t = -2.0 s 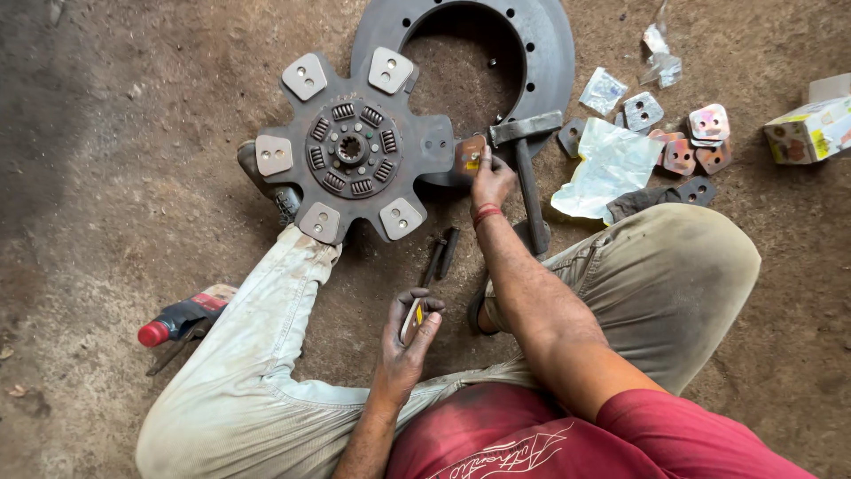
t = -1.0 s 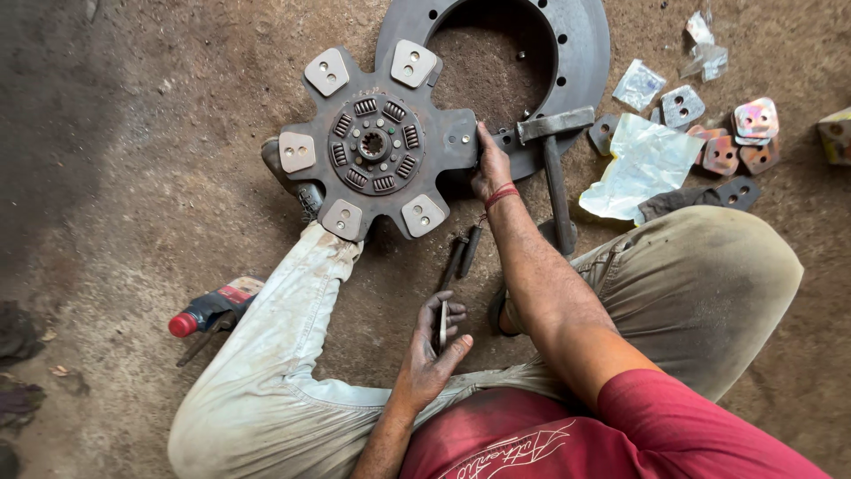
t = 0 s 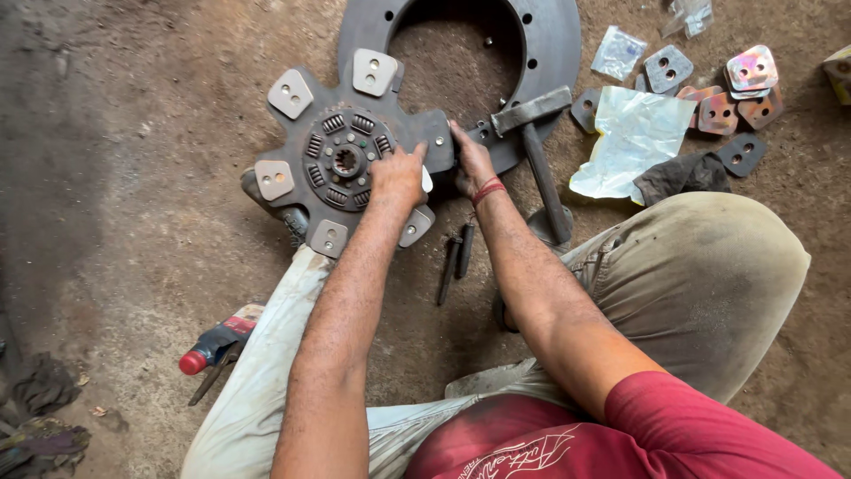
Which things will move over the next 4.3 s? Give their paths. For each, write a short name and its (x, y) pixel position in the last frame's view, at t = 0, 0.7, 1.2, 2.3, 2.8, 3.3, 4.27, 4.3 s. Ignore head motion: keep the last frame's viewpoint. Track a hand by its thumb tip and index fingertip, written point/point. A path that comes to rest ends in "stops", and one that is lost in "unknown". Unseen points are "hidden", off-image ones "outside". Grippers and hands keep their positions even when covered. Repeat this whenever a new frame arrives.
six-paddle clutch disc: (347, 160) (341, 162) (312, 184) (309, 168) (306, 165) stops
two-hole friction pad: (424, 178) (420, 168) (388, 175) (400, 156) (399, 154) (399, 151) (392, 144) (390, 144)
left hand: (419, 198)/(423, 143) (418, 194)/(421, 147) (392, 203)/(390, 157) (404, 183)/(402, 139) (404, 182)/(401, 138) (389, 169)/(400, 133) (395, 172)/(392, 117) (398, 172)/(388, 112)
right hand: (447, 107)/(434, 113) (442, 113)/(430, 127) (405, 135)/(401, 147) (421, 115)/(413, 121) (418, 111)/(411, 122) (406, 105)/(408, 121) stops

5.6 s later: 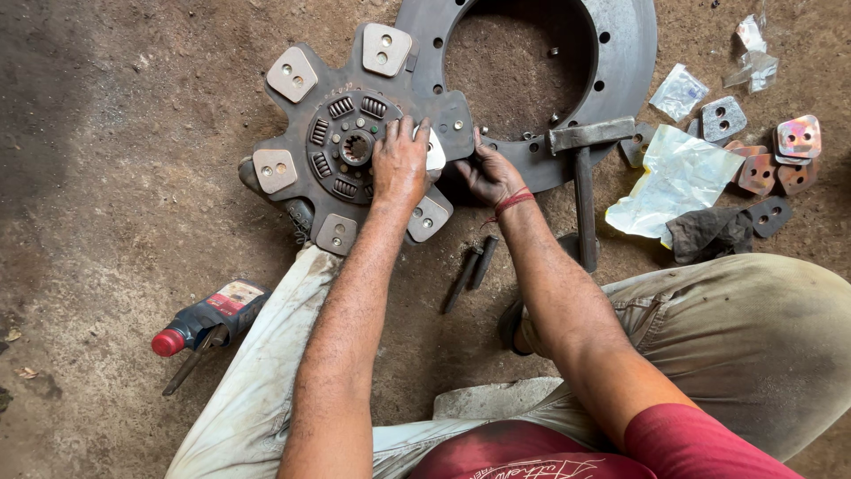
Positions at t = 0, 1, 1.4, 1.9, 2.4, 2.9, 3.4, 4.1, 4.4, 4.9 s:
two-hole friction pad: (432, 149) (431, 143) (430, 142) (453, 121) stops
small metal rivet: hidden hidden hidden (493, 136) (459, 124) hidden hidden hidden hidden hidden
left hand: (432, 178)/(424, 119) (432, 171)/(441, 126) (434, 178)/(439, 125) (464, 164)/(444, 88) (462, 156)/(444, 103) (521, 258)/(523, 234) (521, 256)/(534, 240) (520, 260)/(537, 243) (530, 262)/(535, 251) (526, 267)/(529, 251)
right hand: (471, 115)/(451, 117) (475, 108)/(455, 114) (471, 106)/(457, 115) (490, 96)/(479, 101) (478, 96)/(482, 89) (446, 127)/(443, 113) (442, 120)/(442, 110) (461, 131)/(448, 125) (464, 130)/(451, 132) (465, 133)/(448, 135)

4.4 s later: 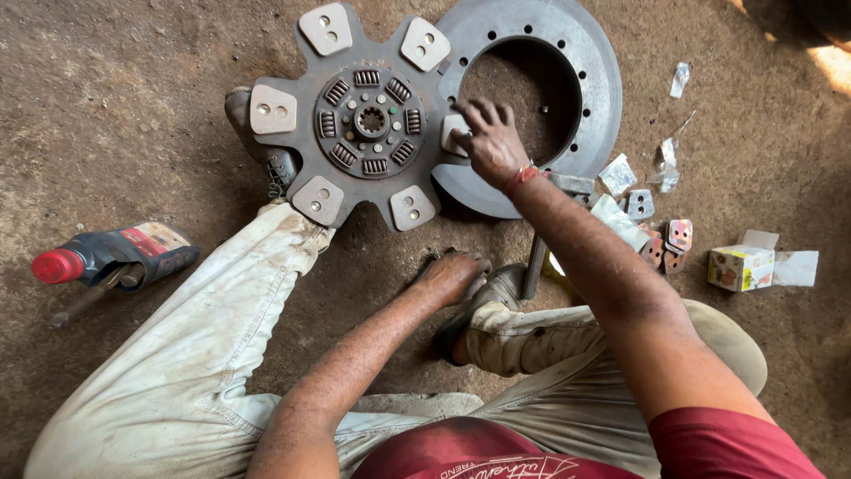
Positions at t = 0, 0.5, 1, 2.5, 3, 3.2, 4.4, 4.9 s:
two-hole friction pad: (455, 134) (456, 134) (473, 135) (461, 136) (474, 147) stops
steel hammer: (556, 197) (556, 197) (556, 197) (556, 197) (549, 207) (548, 209) (568, 176) (567, 173)
long steel punch: (410, 284) (410, 284) (410, 284) (410, 284) (410, 284) (425, 263) (420, 262) (442, 246)
left hand: (478, 282)/(484, 273) (474, 286)/(480, 272) (446, 159)/(455, 102) (269, 181)/(280, 94) (406, 281)/(407, 271) (413, 296)/(416, 289) (411, 269)/(411, 257) (443, 258)/(436, 247)
right hand: (464, 145)/(450, 144) (465, 148)/(448, 145) (482, 122)/(472, 113) (449, 178)/(453, 92) (538, 198)/(577, 196) (515, 234)/(527, 236) (561, 193)/(566, 194) (548, 198)/(564, 194)

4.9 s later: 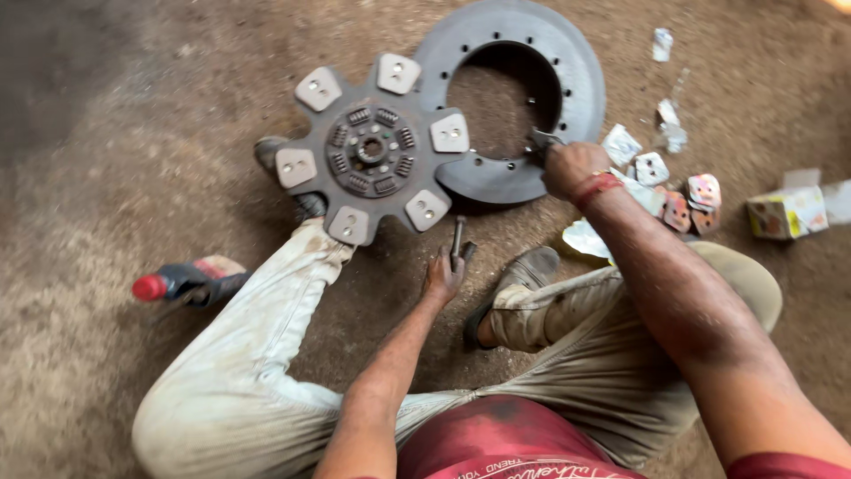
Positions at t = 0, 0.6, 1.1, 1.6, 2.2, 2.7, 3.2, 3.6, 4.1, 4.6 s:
steel hammer: (548, 144) (557, 155) (559, 160) outside (510, 104) (515, 94) (540, 148) (528, 185) stops
long steel punch: (457, 241) (468, 159) (454, 102) (467, 109) (471, 113) (463, 105) (473, 222) (449, 244) (440, 257) (440, 257)
short steel punch: (468, 255) (468, 255) (468, 255) (468, 255) (468, 255) (468, 255) (468, 255) (468, 255) (490, 241) (459, 130)
left hand: (461, 252)/(455, 245) (482, 167)/(485, 164) (472, 100)/(463, 95) (468, 119)/(470, 87) (482, 116)/(495, 99) (486, 116)/(467, 99) (481, 224)/(471, 219) (462, 263)/(463, 263) (491, 246)/(481, 228) (474, 138)/(466, 133)
right hand: (542, 173)/(558, 168) (557, 187)/(559, 180) (566, 188)/(570, 186) outside (522, 179)/(524, 174) (525, 172)/(527, 162) (553, 194)/(560, 184) (546, 214)/(549, 204) (537, 214)/(543, 204) (538, 211)/(542, 203)

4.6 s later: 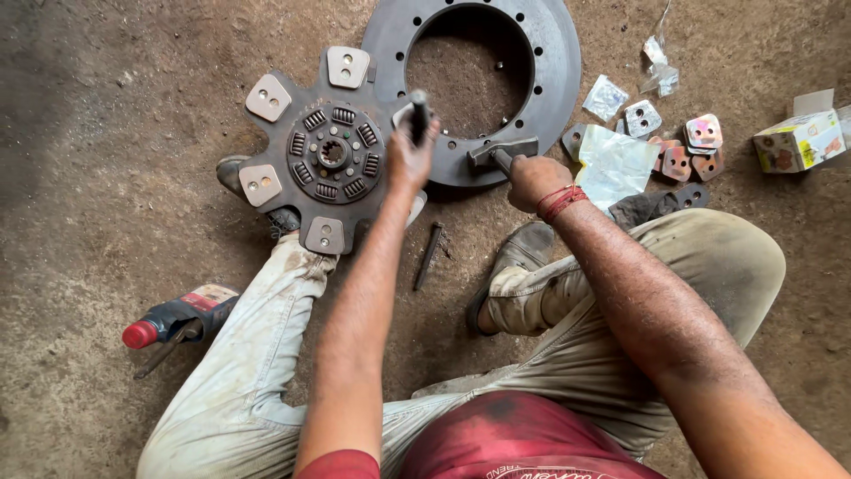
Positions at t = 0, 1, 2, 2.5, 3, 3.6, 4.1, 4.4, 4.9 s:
steel hammer: (503, 160) (501, 150) (470, 121) (448, 102) (553, 55) (510, 84) (462, 92) (491, 109) (504, 158)
short steel punch: (419, 117) (410, 110) (418, 102) (402, 114) (400, 98) (413, 105) (413, 120) (471, 244) (465, 275)
left hand: (439, 121)/(432, 115) (433, 111)/(425, 96) (448, 102)/(438, 81) (438, 92)/(436, 77) (430, 99)/(421, 88) (440, 108)/(432, 92) (435, 114)/(430, 106) (486, 240)/(480, 251) (461, 282)/(464, 281)
right hand: (521, 185)/(525, 175) (515, 182)/(522, 169) (635, 189)/(632, 180) (502, 193)/(502, 190) (533, 173)/(527, 148) (529, 151)/(510, 162) (484, 131)/(486, 159) (498, 141)/(506, 164) (513, 186)/(531, 177)

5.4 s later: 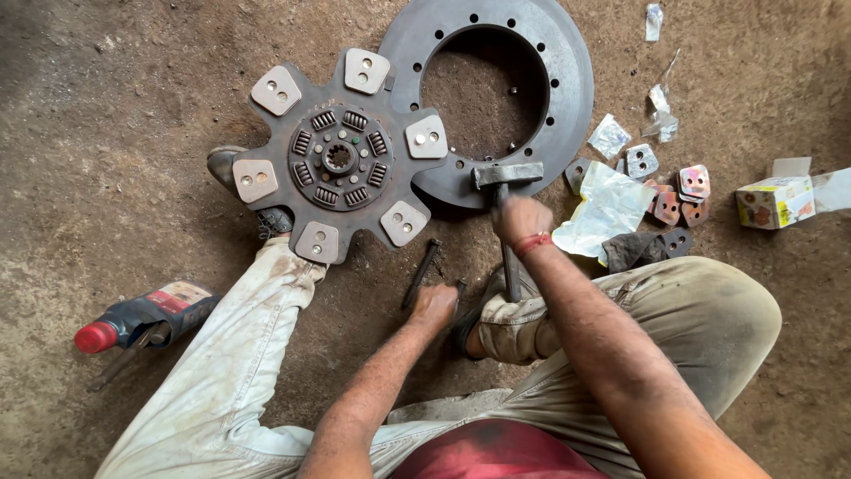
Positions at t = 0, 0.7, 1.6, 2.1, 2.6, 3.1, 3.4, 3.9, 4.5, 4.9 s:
six-paddle clutch disc: (339, 157) (339, 157) (339, 157) (339, 157) (339, 157) (340, 153) (342, 153) (471, 163) (499, 180) (490, 207)
two-hole friction pad: (425, 137) (425, 137) (425, 137) (414, 137) (413, 138) (409, 131) (411, 128) hidden hidden hidden
steel hammer: (505, 197) (507, 218) stops
short steel punch: (459, 287) (460, 289) (462, 289) (462, 288) (456, 295) (449, 302) stops
left hand: (449, 295)/(448, 302) (457, 303)/(451, 311) (467, 307)/(457, 311) (462, 302)/(454, 308) (464, 316)/(454, 311) (294, 110)/(278, 135) (278, 97)/(271, 118) (414, 101)/(429, 115) (489, 100)/(491, 118) (371, 181)/(362, 187)
right hand: (493, 209)/(509, 218) (477, 127)/(495, 105) (449, 155)/(427, 142) (455, 157)/(424, 142) (445, 170)/(423, 140) (432, 148)/(416, 130) (431, 148)/(418, 139) (611, 176)/(508, 196) (558, 231)/(525, 209) (487, 231)/(497, 173)

